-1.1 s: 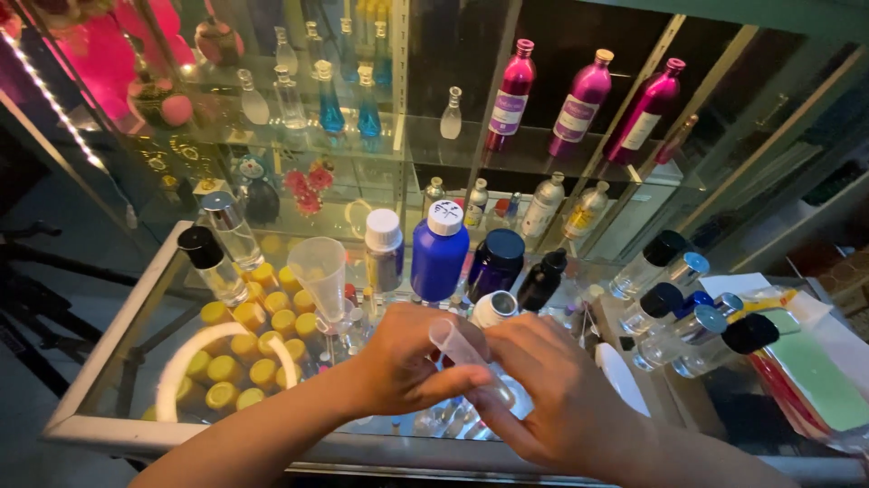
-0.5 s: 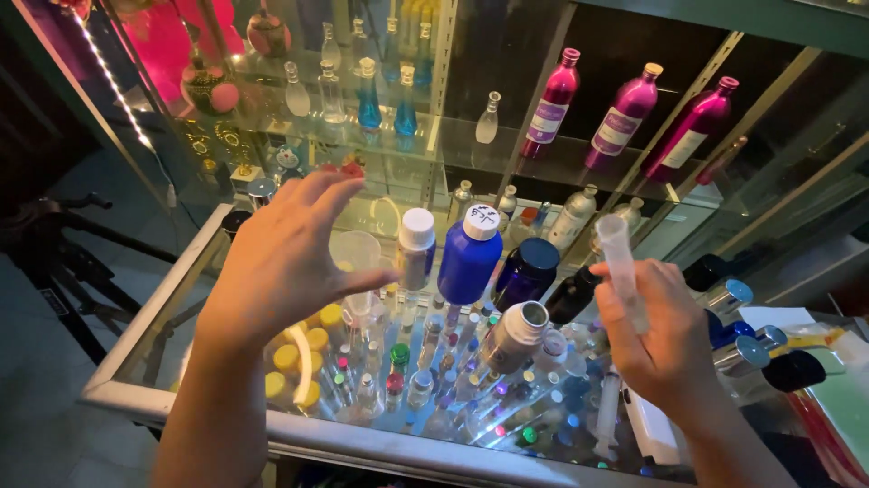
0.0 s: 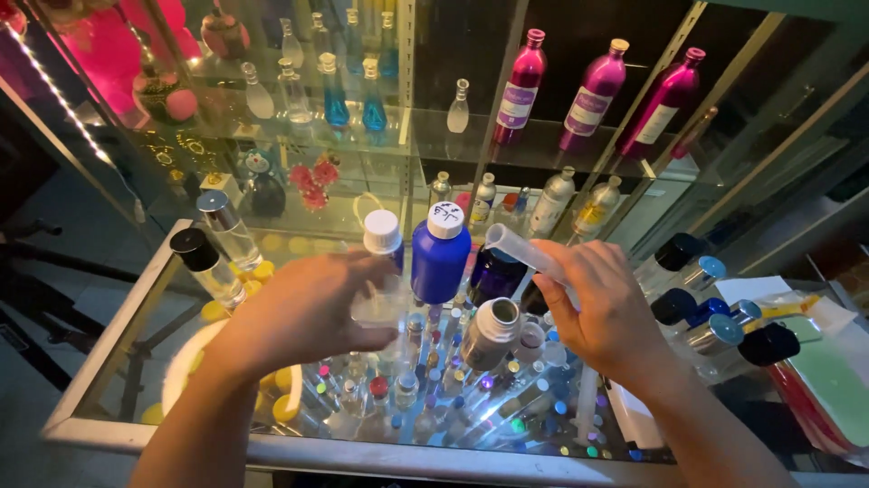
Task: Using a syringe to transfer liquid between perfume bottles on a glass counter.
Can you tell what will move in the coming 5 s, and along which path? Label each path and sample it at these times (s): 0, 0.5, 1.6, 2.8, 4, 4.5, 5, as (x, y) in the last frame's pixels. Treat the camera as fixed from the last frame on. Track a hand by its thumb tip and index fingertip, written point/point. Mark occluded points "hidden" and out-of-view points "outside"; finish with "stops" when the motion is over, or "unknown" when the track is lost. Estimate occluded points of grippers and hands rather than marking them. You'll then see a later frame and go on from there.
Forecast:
clear plastic syringe barrel: (532, 256) (510, 271) (508, 271) (505, 274) (504, 277) (506, 280) (511, 279)
clear plastic measuring cup: (379, 306) (434, 307) (449, 306) stops
left hand: (393, 336)/(392, 280) (446, 342)/(443, 285) (472, 341)/(453, 295) (471, 341)/(460, 283) stops
right hand: (535, 277)/(534, 256) (531, 271)/(527, 248) (534, 262)/(526, 248) (544, 261)/(528, 248) stops

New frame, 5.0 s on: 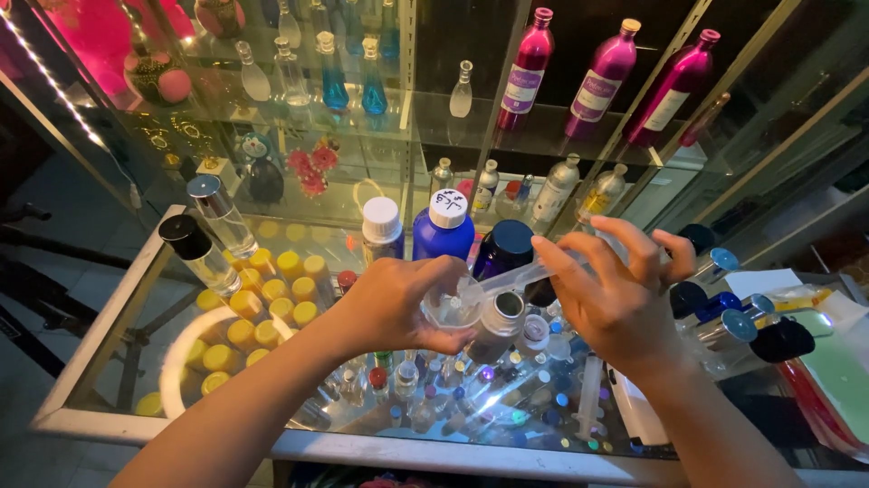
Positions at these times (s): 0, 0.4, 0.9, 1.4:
clear plastic syringe barrel: (516, 275) (518, 274) (516, 278) (555, 281)
clear plastic measuring cup: (451, 306) (451, 307) (449, 309) (429, 307)
left hand: (476, 339)/(463, 283) (475, 339)/(464, 282) (475, 342)/(463, 285) (451, 348)/(439, 281)
right hand: (557, 260)/(536, 249) (552, 256)/(529, 245) (547, 257)/(534, 249) (556, 262)/(563, 240)

